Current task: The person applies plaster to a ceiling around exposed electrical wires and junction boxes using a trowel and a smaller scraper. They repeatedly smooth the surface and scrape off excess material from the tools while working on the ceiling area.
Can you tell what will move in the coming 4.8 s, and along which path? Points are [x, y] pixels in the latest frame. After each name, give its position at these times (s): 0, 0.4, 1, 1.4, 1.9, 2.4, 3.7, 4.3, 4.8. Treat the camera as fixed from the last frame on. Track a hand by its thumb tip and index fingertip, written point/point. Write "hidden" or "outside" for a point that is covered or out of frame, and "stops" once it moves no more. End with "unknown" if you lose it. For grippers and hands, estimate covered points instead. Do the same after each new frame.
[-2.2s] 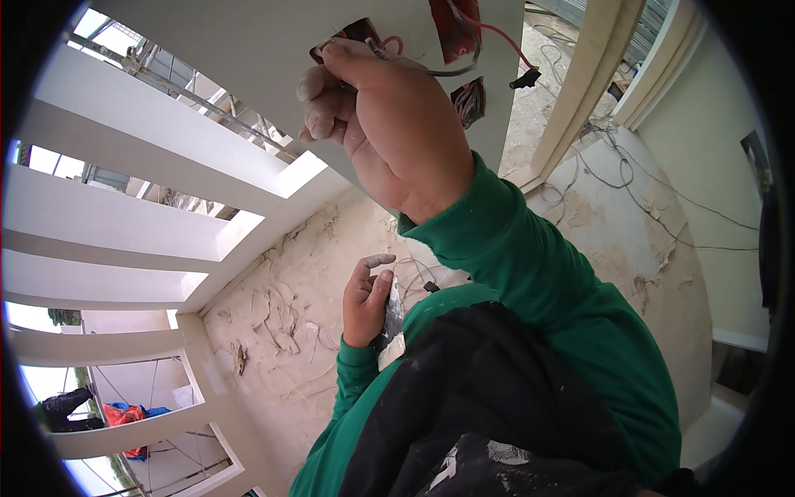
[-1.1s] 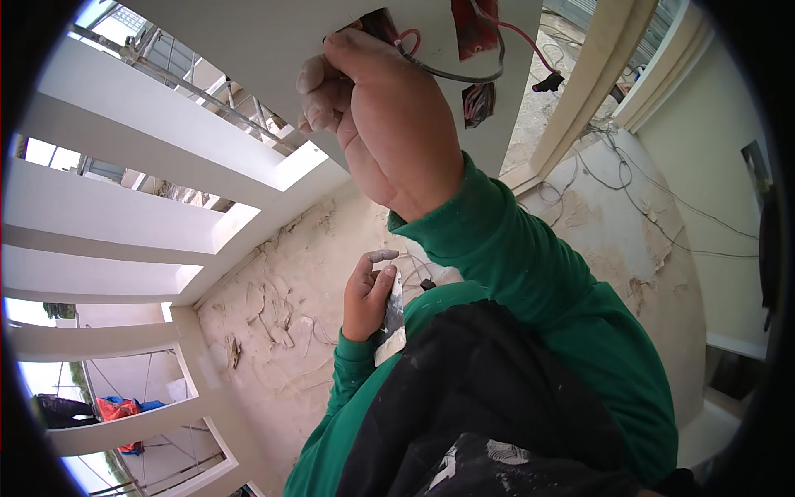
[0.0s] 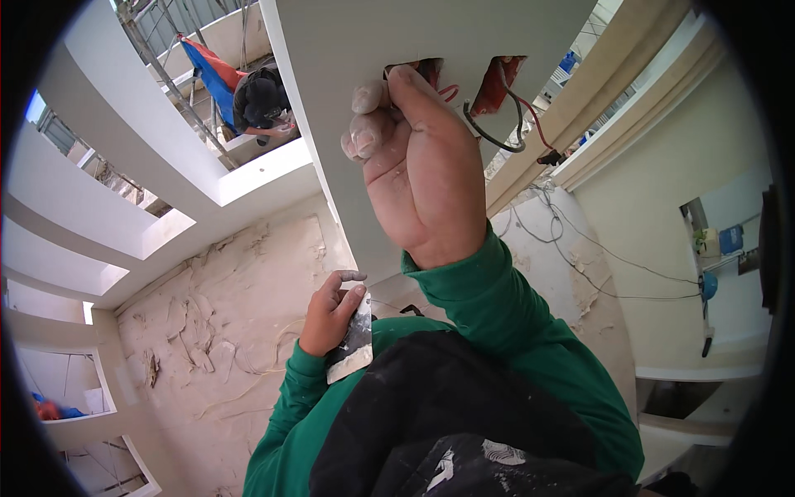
metal putty scraper: [353, 338] [355, 343] [350, 341] [353, 347] [359, 357] [357, 346] [357, 339] stops
small folded brown sandpaper: hidden [405, 75] [397, 62] [395, 57] hidden hidden hidden hidden hidden
left hand: [362, 289]/[363, 279] [361, 294]/[362, 284] [353, 293]/[354, 282] [354, 294]/[357, 283] [360, 301]/[363, 291] [361, 296]/[365, 285] [377, 290]/[383, 282] [374, 297]/[380, 288] [374, 297]/[380, 288]
right hand: [413, 72]/[391, 74] [440, 79]/[419, 78] [430, 70]/[411, 65] [421, 72]/[393, 71] [392, 57]/[376, 70] [336, 81]/[319, 98] [435, 57]/[412, 69] [446, 72]/[432, 77] [445, 68]/[423, 70]

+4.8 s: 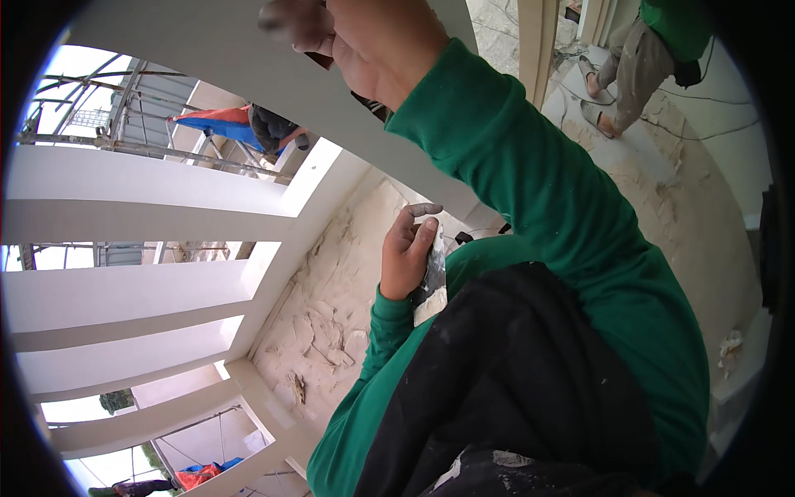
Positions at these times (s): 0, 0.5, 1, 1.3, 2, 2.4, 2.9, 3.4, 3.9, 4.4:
metal putty scraper: [432, 273] [433, 277] [430, 259] [472, 240] [520, 151] [525, 140] [574, 124] [468, 49] [382, 0] [385, 11]
small folded brown sandpaper: hidden hidden [397, 117] [464, 162] [426, 105] hidden hidden hidden hidden hidden
left hand: [433, 221]/[438, 210] [427, 223]/[432, 214] [406, 192]/[411, 182] [470, 175]/[460, 161] [420, 120]/[404, 106] [363, 83]/[341, 36] [358, 102]/[340, 53] [355, 99]/[353, 54] [349, 101]/[356, 55] [350, 98]/[361, 48]
right hand: outside/[293, 4] outside [409, 99]/[394, 105] [468, 153]/[466, 147] [550, 131]/[535, 113] [550, 133]/[527, 112] [585, 94]/[567, 87] [456, 17]/outside outside outside

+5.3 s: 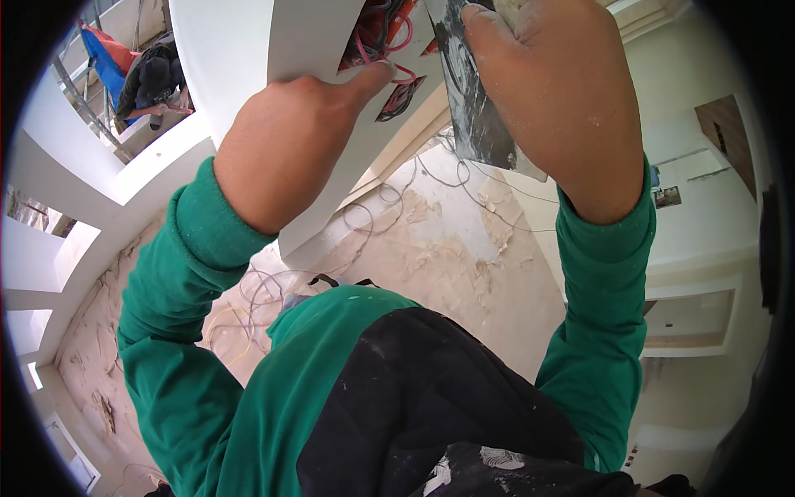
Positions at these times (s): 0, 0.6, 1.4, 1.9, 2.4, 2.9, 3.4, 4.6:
metal putty scraper: [475, 93] [455, 104] [456, 111] [447, 102] [464, 107] [477, 100] [461, 101] [422, 82]
left hand: [333, 111]/[379, 76] [341, 109]/[380, 79] [337, 110]/[380, 79] [342, 107]/[380, 76] [335, 104]/[374, 70] [326, 86]/[383, 51] [317, 90]/[377, 54] [327, 87]/[367, 60]
right hand: [505, 13]/[514, 21] [482, 24]/[487, 24] [474, 12]/[488, 20] [466, 21]/[468, 18] [473, 45]/[478, 46] [488, 56]/[492, 50] [471, 53]/[468, 42] [431, 70]/[421, 49]

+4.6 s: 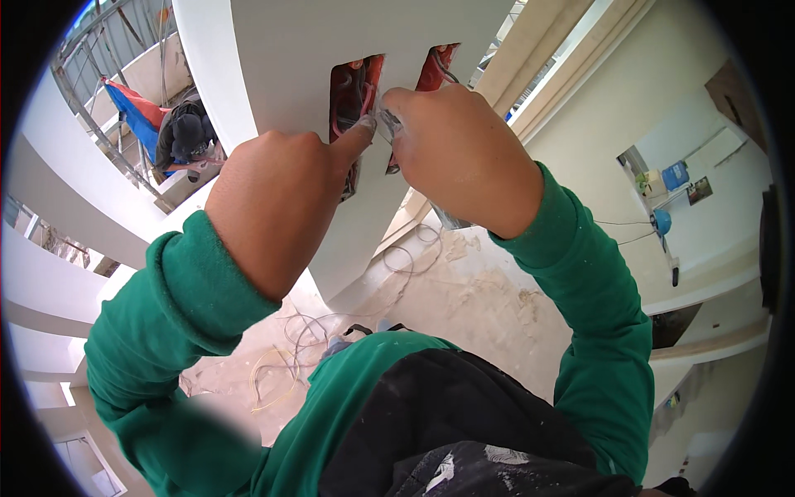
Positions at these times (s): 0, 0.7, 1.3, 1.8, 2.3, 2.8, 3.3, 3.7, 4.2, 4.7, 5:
metal putty scraper: [404, 143] [493, 212] [458, 233] [461, 242] [492, 234] [474, 245] [478, 237] [476, 249] [491, 244] [496, 244] [489, 240]
small folded brown sandpaper: hidden hidden [390, 155] [369, 138] [446, 220] [424, 241] [437, 224] [431, 229] [445, 234] [446, 243] [440, 233]
left hand: [320, 163]/[352, 131] [335, 158]/[373, 123] [392, 175]/[377, 168] [373, 152]/[355, 146] [452, 229]/[444, 230] [430, 241]/[416, 239] [448, 228]/[436, 224] [438, 236]/[429, 234] [454, 244]/[448, 244] [448, 250]/[446, 252] [443, 243]/[438, 237]
right hand: [409, 130]/[398, 110] [510, 198]/[497, 173] [462, 220]/[458, 214] [463, 227]/[458, 221] [453, 217]/[437, 201] [432, 240]/[420, 231] [443, 229]/[427, 221] [436, 236]/[420, 222] [450, 245]/[435, 235] [453, 239]/[441, 235] [442, 218]/[431, 221]

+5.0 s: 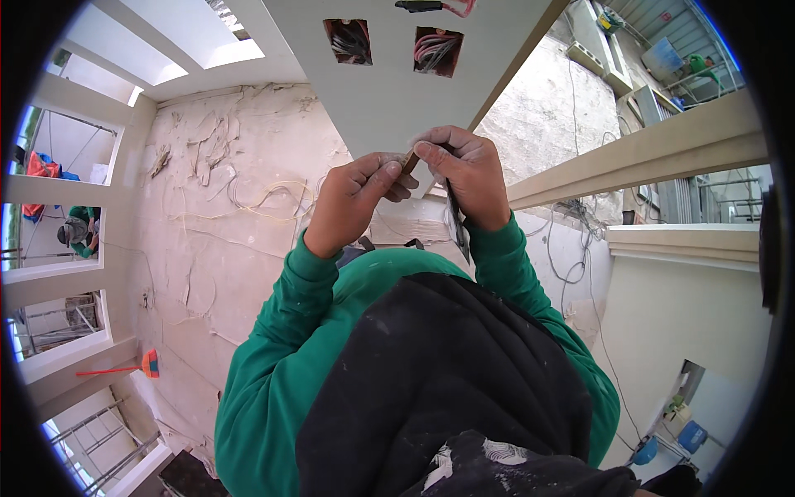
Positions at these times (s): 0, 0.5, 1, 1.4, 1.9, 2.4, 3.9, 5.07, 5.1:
metal putty scraper: [456, 224] [418, 181] [342, 145] [317, 141] [326, 141] [335, 143] [343, 127] [295, 94] [295, 97]
small folded brown sandpaper: [410, 163] [371, 98] [373, 44] [375, 12] [385, 10] [395, 9] hidden hidden hidden
left hand: [398, 170]/[409, 167] [373, 106]/[376, 91] [361, 86]/[353, 62] [354, 79]/[347, 55] [366, 65]/[360, 42] [373, 63]/[368, 40] [384, 23]/[384, 5] outside outside
right hand: [422, 149]/[417, 147] [405, 80]/[408, 64] [270, 39]/outside [253, 44]/outside [247, 37]/outside [256, 36]/outside [249, 13]/[298, 7] [169, 13]/[222, 12] [146, 24]/[207, 15]

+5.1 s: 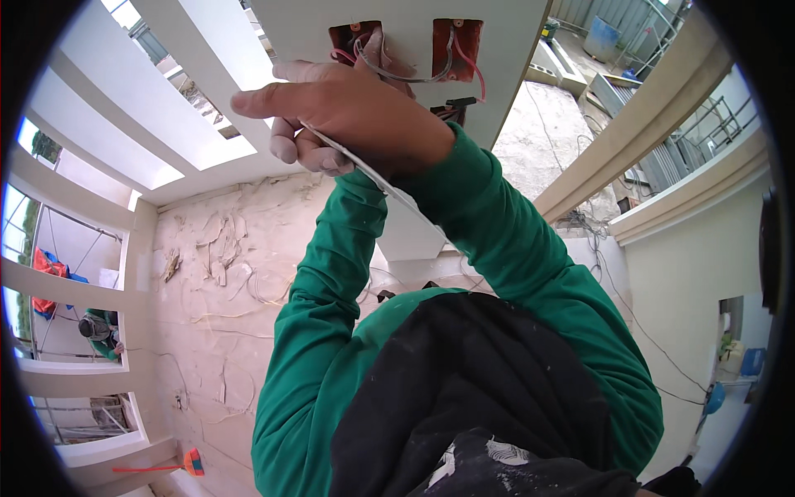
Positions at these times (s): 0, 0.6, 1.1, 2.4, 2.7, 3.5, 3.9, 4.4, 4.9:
metal putty scraper: [379, 180] [491, 279] [501, 282] [484, 303] [479, 305] [482, 293] [472, 280] [458, 265] [440, 263]
small folded brown sandpaper: hidden hidden hidden [391, 193] [389, 137] [377, 179] [412, 263] [404, 290] [389, 259]
left hand: [391, 67]/[391, 53] [399, 53]/[402, 35] [388, 61]/[393, 31] [390, 195]/[404, 188] [384, 144]/[402, 137] [370, 185]/[377, 169] [404, 254]/[412, 254] [409, 293]/[408, 292] [390, 250]/[394, 249]
right hand: [241, 107]/[270, 107] [390, 231]/[365, 214] [453, 232]/[434, 241] [481, 276]/[469, 280] [475, 278]/[465, 284] [479, 272]/[469, 275] [478, 267]/[470, 266] [467, 252]/[458, 253] [445, 256]/[440, 252]

